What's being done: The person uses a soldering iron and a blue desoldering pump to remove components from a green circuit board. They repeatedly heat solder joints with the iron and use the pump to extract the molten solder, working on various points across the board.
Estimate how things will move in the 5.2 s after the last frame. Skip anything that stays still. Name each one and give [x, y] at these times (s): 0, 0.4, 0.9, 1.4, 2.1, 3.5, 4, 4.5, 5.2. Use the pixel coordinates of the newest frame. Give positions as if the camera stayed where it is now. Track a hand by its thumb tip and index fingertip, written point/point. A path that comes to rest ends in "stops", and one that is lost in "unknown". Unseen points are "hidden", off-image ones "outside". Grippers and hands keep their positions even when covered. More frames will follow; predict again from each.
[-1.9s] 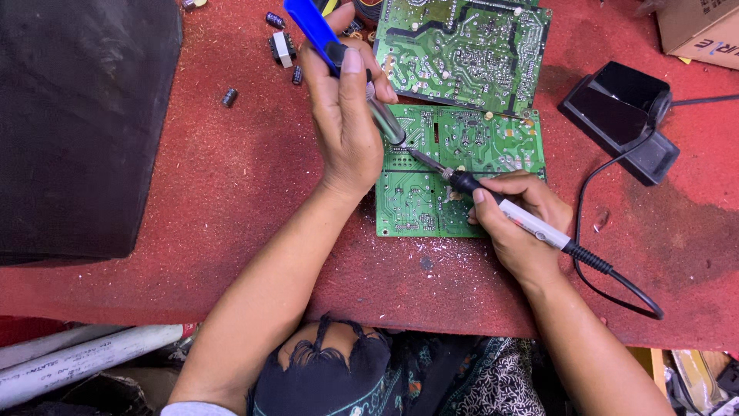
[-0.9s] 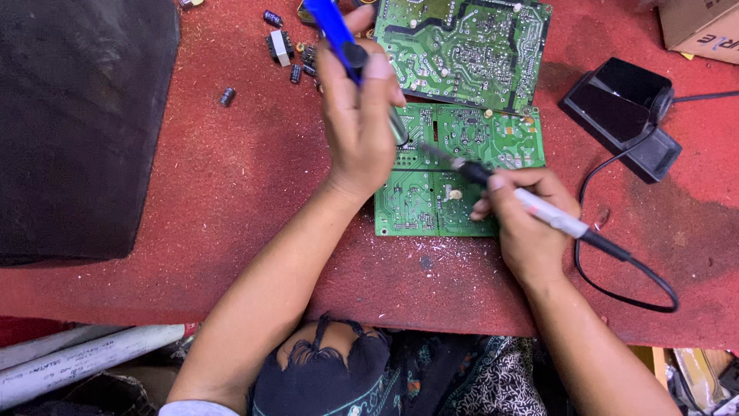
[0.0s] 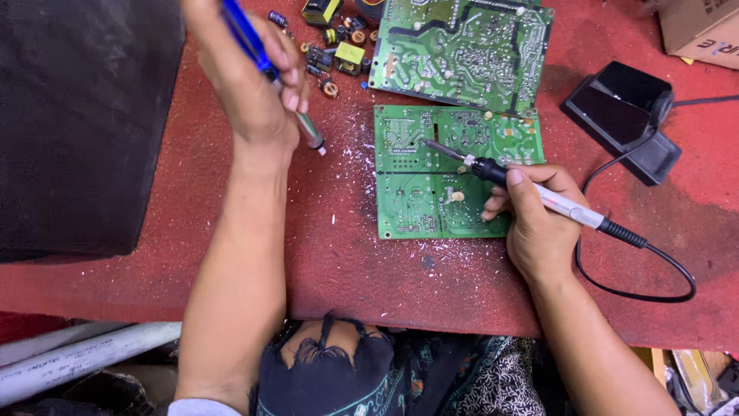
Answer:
blue and silver desoldering pump: [275, 79] [298, 72] [313, 86] [320, 92] [321, 65] [346, 75] [349, 74] stops
white and black soldering iron: [529, 188] [523, 191] [523, 190] [520, 194] [509, 207] [493, 215] [494, 213] [510, 197] [513, 190]
left hand: [202, 8]/[281, 59] [279, 18]/[276, 6] [280, 49]/[283, 45] [284, 57]/[295, 57] [310, 38]/[287, 3] [340, 47]/[335, 34] stops
right hand: [514, 172]/[515, 175] [507, 176]/[508, 176] [507, 176]/[507, 178] [502, 177]/[503, 178] [493, 191]/[499, 190] [474, 200]/[482, 196] [475, 199]/[485, 194] [490, 180]/[494, 181] [495, 171]/[495, 178]

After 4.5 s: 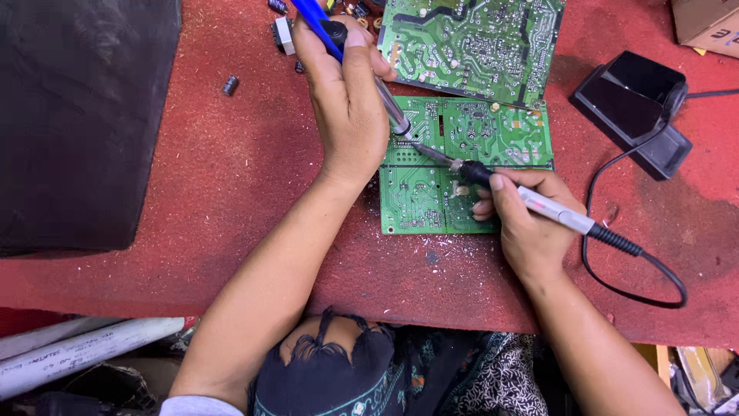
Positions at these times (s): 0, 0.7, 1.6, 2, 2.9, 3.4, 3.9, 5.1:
blue and silver desoldering pump: [356, 64] [357, 63] [356, 64] [358, 64] [368, 69] [448, 87] [318, 64] [335, 63]
white and black soldering iron: [517, 192] [521, 184] [511, 200] [501, 210] [498, 217] [566, 189] [520, 203] [498, 211]
left hand: [350, 36]/[346, 24] [349, 36]/[343, 20] [351, 36]/[347, 25] [352, 36]/[344, 16] [367, 41]/[365, 31] [464, 108]/[442, 43] [282, 9]/[344, 65] [323, 22]/[327, 20]
right hand: [497, 174]/[501, 175] [502, 165]/[503, 171] [491, 179]/[497, 181] [478, 196]/[490, 192] [474, 201]/[487, 199] [559, 160]/[559, 174] [504, 185]/[511, 184] [476, 196]/[487, 191]

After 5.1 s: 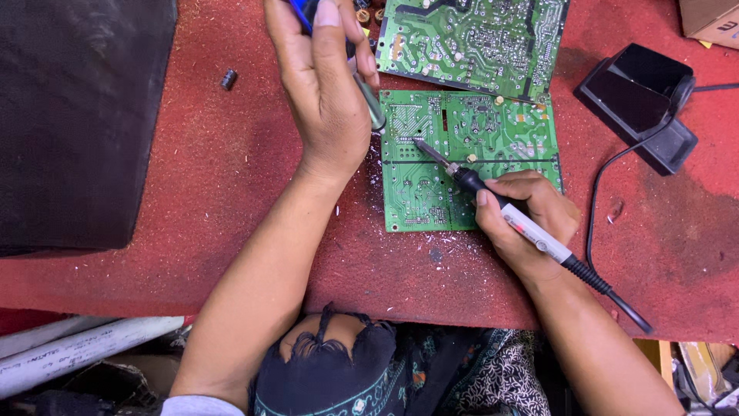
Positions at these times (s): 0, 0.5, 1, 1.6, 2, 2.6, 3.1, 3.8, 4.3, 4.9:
blue and silver desoldering pump: [338, 55] [353, 60] [367, 63] [388, 67] [434, 72] [313, 60] [345, 61] [367, 66] stops
white and black soldering iron: [503, 208] [501, 210] [503, 211] [524, 203] [542, 195] [521, 202] [515, 198] [506, 210] [511, 204] [510, 203]
left hand: [326, 12]/[330, 10] [346, 20]/[343, 19] [366, 28]/[363, 24] [401, 51]/[401, 43] [456, 71]/[450, 19] outside [328, 8]/[329, 0] [369, 30]/[366, 34] [370, 31]/[367, 30] [376, 35]/[373, 33]
right hand: [481, 192]/[493, 187] [478, 192]/[490, 191] [481, 191]/[493, 192] [508, 183]/[518, 185] [527, 167]/[534, 174] [504, 184]/[514, 182] [496, 180]/[504, 177] [483, 199]/[492, 192] [491, 190]/[500, 186] [483, 191]/[497, 183]

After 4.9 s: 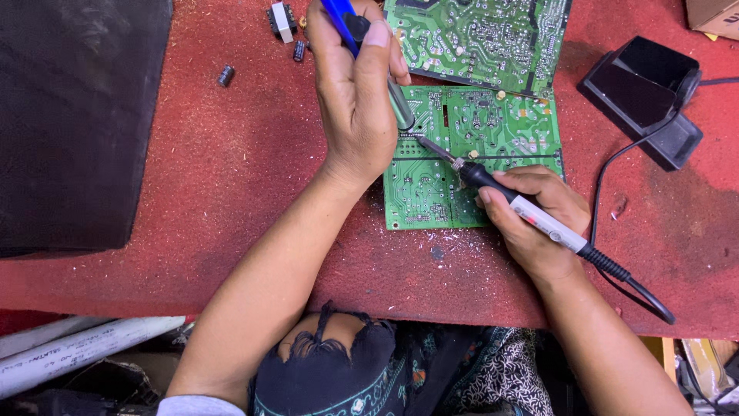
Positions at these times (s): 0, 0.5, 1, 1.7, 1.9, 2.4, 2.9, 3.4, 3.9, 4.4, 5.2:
blue and silver desoldering pump: [372, 62] [373, 63] [377, 63] [439, 63] [358, 46] [331, 59] [348, 60] [372, 60] [382, 65] [438, 64] [321, 60]
white and black soldering iron: [513, 200] [515, 196] [521, 191] [544, 182] [539, 183] [525, 189] [524, 189] [529, 182] [527, 184] [566, 176] [529, 189]
left hand: [376, 28]/[373, 26] [377, 29]/[374, 28] [383, 33]/[380, 24] [461, 53]/outside [379, 4]/outside outside [317, 1]/[327, 7] [356, 15]/[360, 9] [368, 23]/[374, 23] [465, 53]/[455, 1] outside
right hand: [486, 188]/[499, 180] [490, 182]/[504, 173] [497, 170]/[505, 171] [522, 157]/[528, 163] [517, 159]/[521, 164] [500, 171]/[508, 169] [499, 171]/[507, 168] [503, 161]/[507, 166] [499, 167]/[506, 164] [548, 147]/[549, 161] [505, 169]/[511, 168]

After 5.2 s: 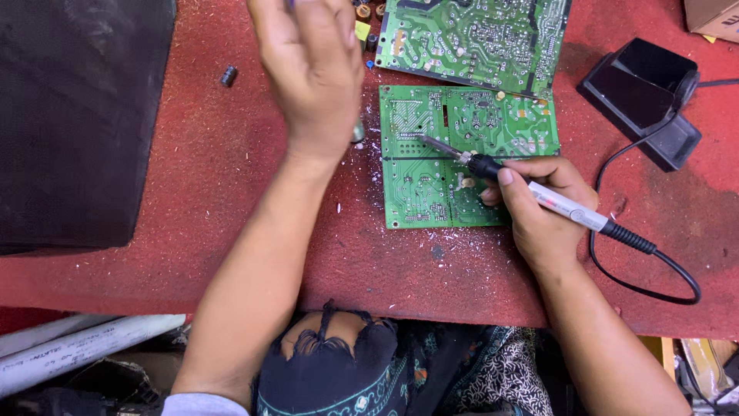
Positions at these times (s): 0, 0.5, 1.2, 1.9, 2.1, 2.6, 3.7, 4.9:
blue and silver desoldering pump: [323, 60] [348, 62] [366, 51] [361, 50] [362, 50] [360, 50] [367, 54] [369, 56]
white and black soldering iron: [529, 188] [521, 188] [514, 193] [518, 191] [519, 191] [520, 190] [508, 199] [514, 194]
left hand: outside [326, 12]/[326, 7] [351, 5]/outside [345, 6]/[361, 15] [345, 9]/[363, 17] [345, 10]/[363, 23] [361, 17]/[377, 16] [363, 17]/[379, 16]
right hand: [505, 168]/[511, 168] [495, 170]/[503, 167] [489, 176]/[500, 175] [494, 174]/[503, 169] [495, 172]/[503, 169] [496, 172]/[504, 167] [479, 191]/[489, 178] [487, 180]/[499, 171]

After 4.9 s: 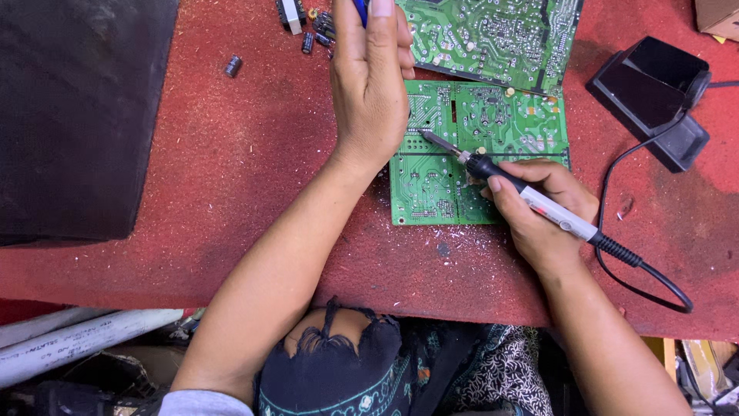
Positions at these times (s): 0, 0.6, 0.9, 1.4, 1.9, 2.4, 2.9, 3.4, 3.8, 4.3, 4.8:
blue and silver desoldering pump: [382, 46] [382, 46] [381, 45] [379, 46] [385, 49] [389, 53] [441, 60] [346, 35] [335, 40] [345, 43] [363, 49]
white and black soldering iron: [522, 192] [525, 191] [526, 191] [526, 191] [527, 190] [527, 191] [569, 185] [543, 186] [528, 189] stops
left hand: [378, 6]/[394, 5] [379, 7]/[395, 1] [379, 8]/[395, 5] [378, 10]/[394, 21] [381, 15]/[400, 21] [386, 15]/[404, 24] [478, 46]/[465, 24] outside/[361, 4] outside/[367, 12] outside/[336, 15] outside/[357, 15]
right hand: [496, 177]/[507, 169] [501, 176]/[510, 167] [500, 175]/[508, 167] [502, 174]/[510, 166] [500, 175]/[509, 166] [500, 174]/[509, 166] [546, 160]/[551, 159] [517, 166]/[523, 159] [503, 174]/[511, 165] [501, 172]/[509, 163] [501, 173]/[509, 170]

